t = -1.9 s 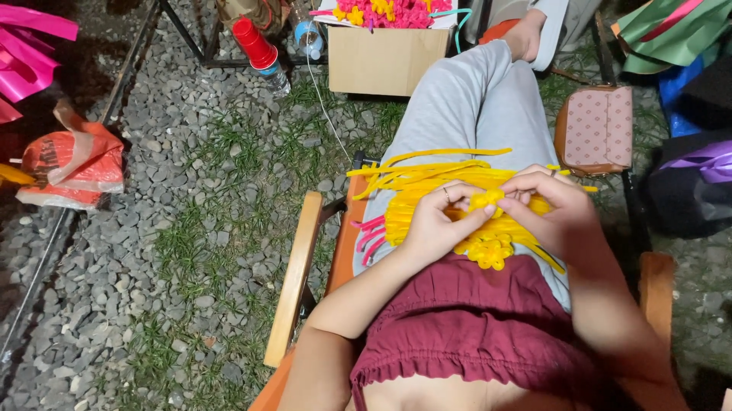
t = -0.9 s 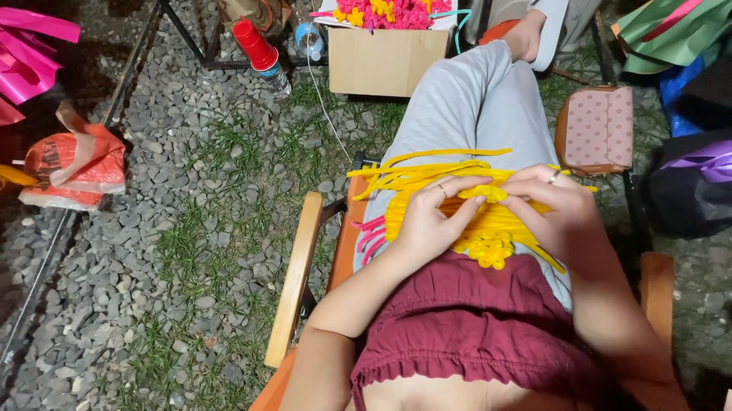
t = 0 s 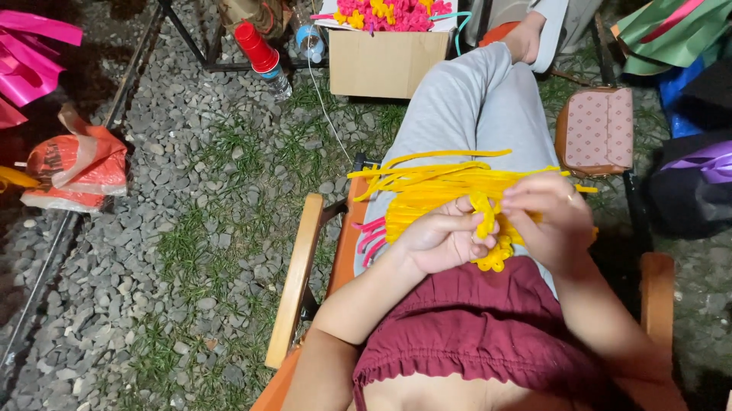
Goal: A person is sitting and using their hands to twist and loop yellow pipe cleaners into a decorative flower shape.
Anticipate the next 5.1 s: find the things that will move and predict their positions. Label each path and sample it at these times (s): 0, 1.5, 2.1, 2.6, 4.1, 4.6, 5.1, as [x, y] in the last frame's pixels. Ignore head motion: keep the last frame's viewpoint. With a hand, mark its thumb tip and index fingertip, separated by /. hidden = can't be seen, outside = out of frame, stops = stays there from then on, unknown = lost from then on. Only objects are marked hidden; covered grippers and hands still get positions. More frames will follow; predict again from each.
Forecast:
yellow pipe cleaner flower: [484, 215] [487, 239] [481, 228] [489, 226] [477, 199] [475, 176] [484, 202]
left hand: [480, 221]/[484, 208] [485, 246]/[491, 238] [478, 231]/[492, 213] [487, 231]/[491, 217] [466, 206]/[469, 189] [431, 179]/[463, 173] [479, 212]/[482, 190]
right hand: [505, 198]/[510, 205] [499, 230]/[500, 236] [502, 225]/[503, 222] [499, 220]/[496, 227] [496, 197]/[490, 192] [504, 187]/[498, 176] [501, 200]/[498, 192]

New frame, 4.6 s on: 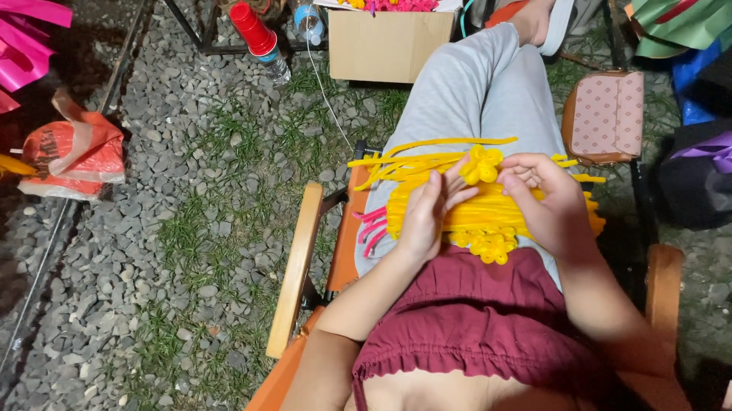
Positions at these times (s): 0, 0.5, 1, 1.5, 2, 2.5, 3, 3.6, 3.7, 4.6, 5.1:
yellow pipe cleaner flower: [482, 166] [493, 191] [490, 194] [487, 190] [488, 176] [466, 156] [442, 148] [447, 135] [446, 134] [476, 127] [459, 124]
bunch of yellow pipe cleaner flowers: [493, 245] [493, 245] [493, 245] [493, 245] [493, 245] [493, 245] [481, 240] [489, 234] [501, 237] [497, 128] [478, 126]
left hand: [436, 168]/[470, 162] [486, 203]/[488, 180] [490, 203]/[486, 188] [485, 196]/[476, 186] [480, 185]/[477, 173] [471, 153]/[476, 154] [450, 146]/[454, 148] [452, 131]/[454, 135] [450, 129]/[454, 134] [474, 126]/[472, 117] [460, 161]/[459, 154]
right hand: [512, 177]/[506, 165] [509, 191]/[505, 182] [508, 186]/[507, 188] [502, 191]/[505, 190] [513, 172]/[507, 164] [532, 184]/[529, 179] [484, 265]/[466, 232] [500, 257]/[485, 240] [518, 254]/[505, 241] [507, 116]/[503, 115] [475, 242]/[476, 246]

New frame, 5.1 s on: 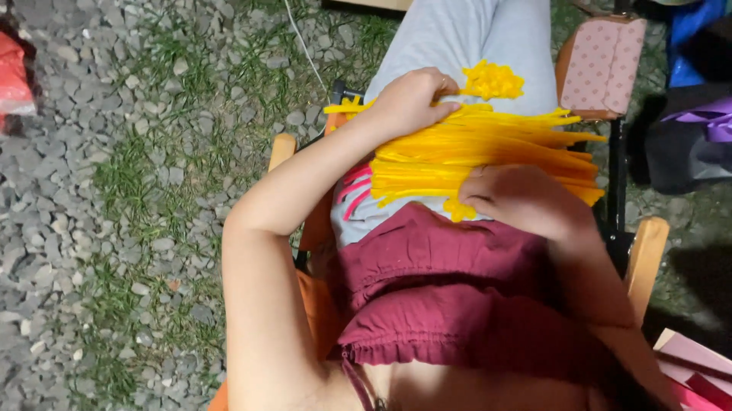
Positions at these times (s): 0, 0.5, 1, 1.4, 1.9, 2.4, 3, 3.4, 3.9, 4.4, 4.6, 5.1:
yellow pipe cleaner flower: [460, 208] [487, 138] [517, 63] stops
yellow pipe cleaner: hidden hidden hidden hidden [511, 110] [502, 120] [515, 124] [519, 124] [517, 123] [509, 129] [510, 131] [517, 136]
left hand: [456, 106]/[455, 96] [440, 94]/[446, 82] [451, 93]/[449, 93] [453, 95]/[450, 95] [477, 122]/[478, 127] [493, 124]/[475, 110] [499, 123]/[510, 118] [506, 133]/[517, 122] [504, 144]/[512, 127] [498, 139]/[507, 127] [494, 140]/[500, 135] [501, 142]/[510, 145]
right hand: [469, 204]/[468, 207] [510, 158]/[498, 155] [503, 140]/[504, 124] [505, 145]/[515, 133] [553, 123]/[542, 109] [511, 123]/[508, 122] [513, 140]/[519, 135] [526, 139]/[532, 133] [512, 123]/[519, 134] [502, 130]/[512, 131] [504, 133]/[512, 132] [514, 132]/[518, 140]

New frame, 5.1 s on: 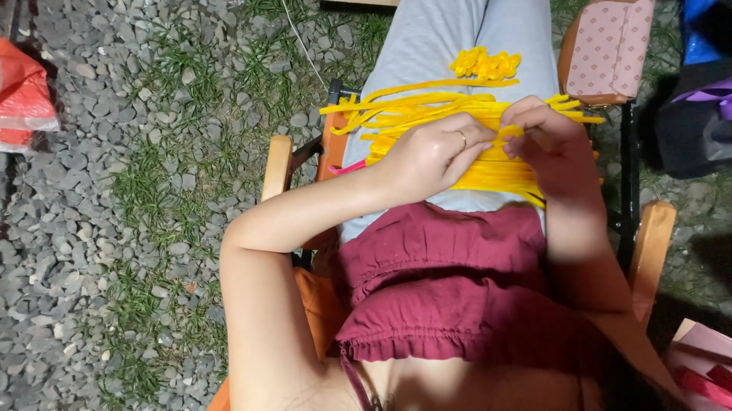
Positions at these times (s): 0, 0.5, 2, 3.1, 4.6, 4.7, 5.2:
yellow pipe cleaner: [506, 135] [503, 145] [501, 146] [490, 192] [493, 115] [500, 105] [522, 94]
left hand: [488, 141]/[497, 144] [490, 159]/[499, 163] [489, 153]/[475, 160] [501, 190]/[490, 193] [453, 131]/[480, 114] [466, 130]/[483, 107] [489, 108]/[506, 89]
right hand: [504, 131]/[508, 139] [510, 132]/[510, 144] [508, 151]/[511, 152] [504, 190]/[509, 183] [528, 93]/[533, 107] [534, 86]/[541, 97] [552, 130]/[547, 98]

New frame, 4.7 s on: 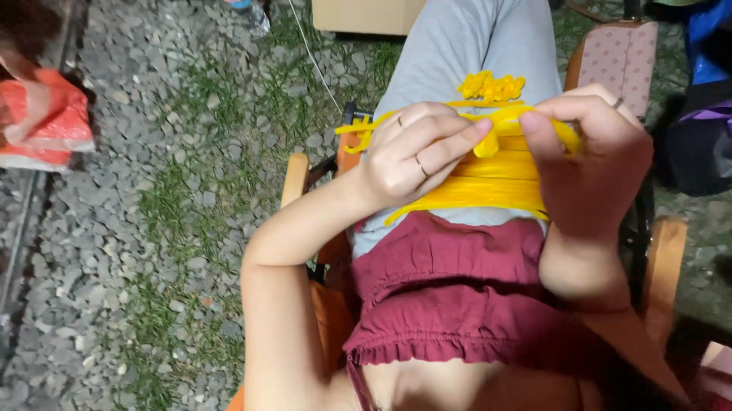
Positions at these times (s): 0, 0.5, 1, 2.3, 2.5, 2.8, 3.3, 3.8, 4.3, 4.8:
yellow pipe cleaner: [498, 123] [517, 113] [512, 136] [521, 144] [523, 155] [518, 157] [527, 158] [517, 166] [524, 147] [504, 92]
left hand: [467, 146]/[481, 125] [487, 126]/[502, 109] [498, 151]/[502, 145] [516, 163]/[508, 158] [515, 170]/[507, 176] [513, 178]/[507, 180] [508, 161]/[510, 156] [507, 187]/[487, 182] [504, 151]/[513, 140] [501, 107]/[504, 82]
right hand: [528, 107]/[535, 117] [544, 145]/[540, 118] [528, 152]/[534, 144] [554, 137]/[549, 150] [553, 145]/[559, 124] [544, 156]/[527, 168] [533, 160]/[538, 155] [541, 156]/[529, 180] [542, 138]/[541, 135] [506, 115]/[505, 112]

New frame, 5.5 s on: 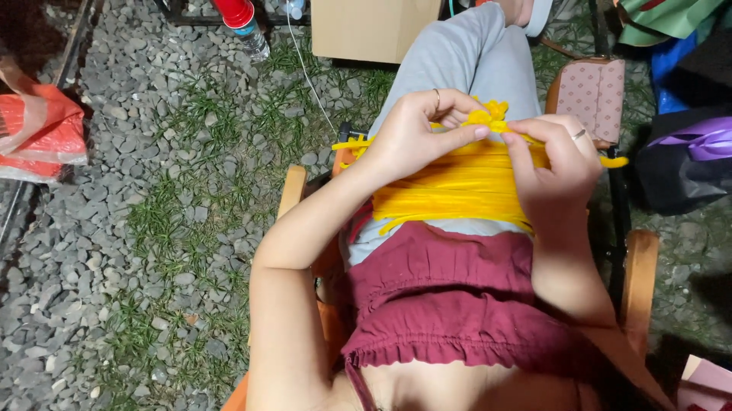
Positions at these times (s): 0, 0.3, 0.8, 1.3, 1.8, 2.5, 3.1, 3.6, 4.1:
yellow pipe cleaner: [491, 123] [504, 128] [512, 134] [512, 138] [496, 137] [495, 157] [513, 163] [509, 183] [504, 181]
left hand: [486, 133]/[487, 120] [483, 137]/[493, 129] [486, 149]/[496, 135] [493, 154]/[504, 140] [493, 145]/[498, 132] [500, 166]/[504, 156] [510, 173]/[511, 163] [499, 193]/[503, 188] [498, 189]/[499, 177]
right hand: [514, 125]/[515, 130] [526, 127]/[519, 124] [537, 144]/[525, 138] [513, 140]/[522, 138] [507, 154]/[512, 119] [508, 146]/[513, 152] [528, 147]/[529, 157] [527, 169]/[528, 173] [525, 167]/[517, 172]

